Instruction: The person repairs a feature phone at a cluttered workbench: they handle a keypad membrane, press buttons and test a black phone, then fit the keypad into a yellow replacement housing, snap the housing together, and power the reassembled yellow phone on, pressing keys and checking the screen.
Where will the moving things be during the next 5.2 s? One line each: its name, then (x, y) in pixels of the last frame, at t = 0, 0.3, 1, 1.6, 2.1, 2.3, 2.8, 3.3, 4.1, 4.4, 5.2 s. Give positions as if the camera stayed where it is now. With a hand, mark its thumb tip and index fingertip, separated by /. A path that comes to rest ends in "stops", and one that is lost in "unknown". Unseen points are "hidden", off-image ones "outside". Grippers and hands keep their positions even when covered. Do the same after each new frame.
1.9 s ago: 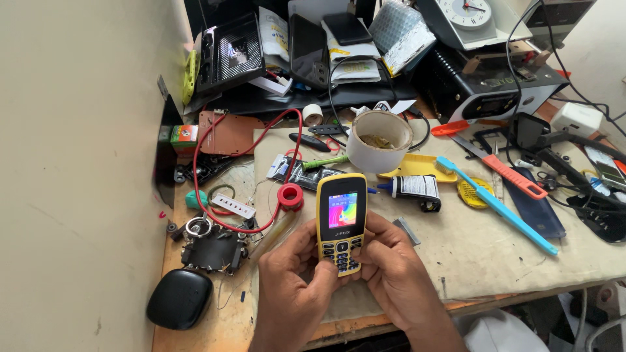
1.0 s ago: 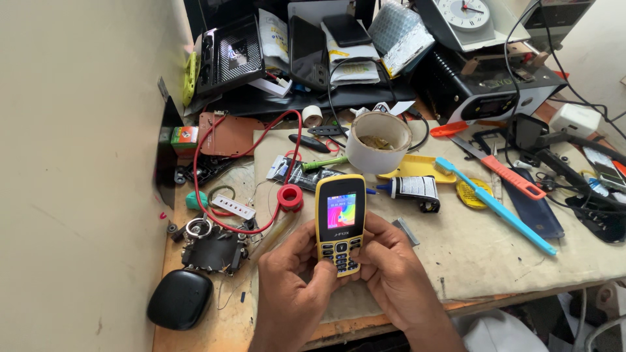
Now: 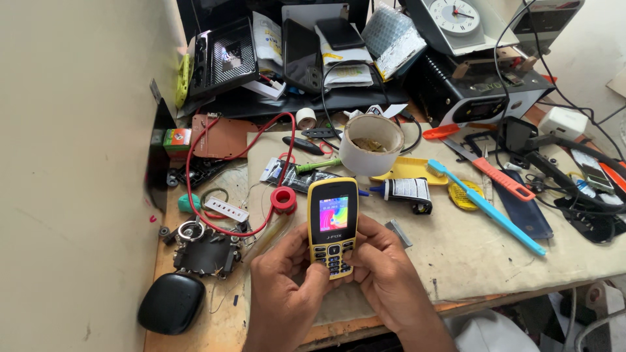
yellow and black feature phone: (333, 228) (333, 228) (300, 225) (302, 241) (299, 244) (292, 244) (240, 244) (293, 244) (303, 244) stops
orange and white phone battery: hidden hidden hidden (300, 265) (296, 264) (290, 262) (251, 259) (293, 268) (304, 272) (321, 288) (300, 278)
left hand: (320, 260)/(332, 226) (321, 259)/(332, 226) (321, 245)/(295, 198) (270, 238)/(313, 253) (260, 230)/(305, 237) (249, 228)/(304, 228) (191, 241)/(247, 214) (255, 231)/(307, 242) (279, 238)/(311, 258) (277, 239)/(316, 256) (275, 239)/(314, 263)
right hand: (348, 252)/(330, 223) (347, 252)/(331, 222) (335, 289)/(316, 222) (327, 278)/(316, 245) (332, 283)/(318, 246) (330, 291)/(312, 252) (327, 339)/(295, 279) (323, 273)/(313, 244) (320, 268)/(316, 254) (339, 283)/(349, 280) (301, 299)/(304, 257)

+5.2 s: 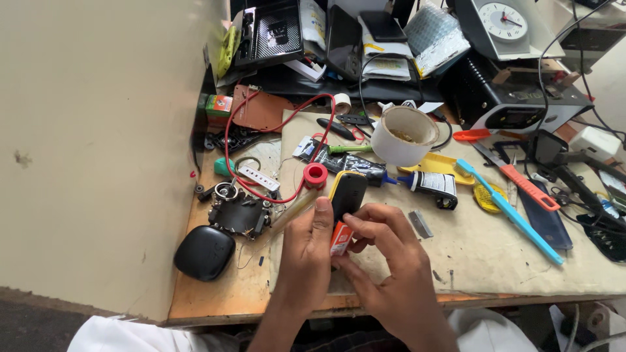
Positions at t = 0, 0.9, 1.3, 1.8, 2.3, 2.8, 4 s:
yellow and black feature phone: (343, 212) (332, 221) (342, 206) (379, 214) stops
orange and white phone battery: (340, 239) (334, 237) (352, 220) hidden hidden hidden hidden
left hand: (321, 200)/(350, 230) (335, 202)/(343, 193) (323, 201)/(350, 176) (372, 234)/(355, 177) (372, 238)/(370, 196) (371, 240)/(372, 199) (368, 239)/(365, 198)
right hand: (337, 259)/(347, 219) (376, 251)/(369, 234) (350, 253)/(366, 200) (392, 240)/(379, 197) (392, 239)/(375, 199) stops

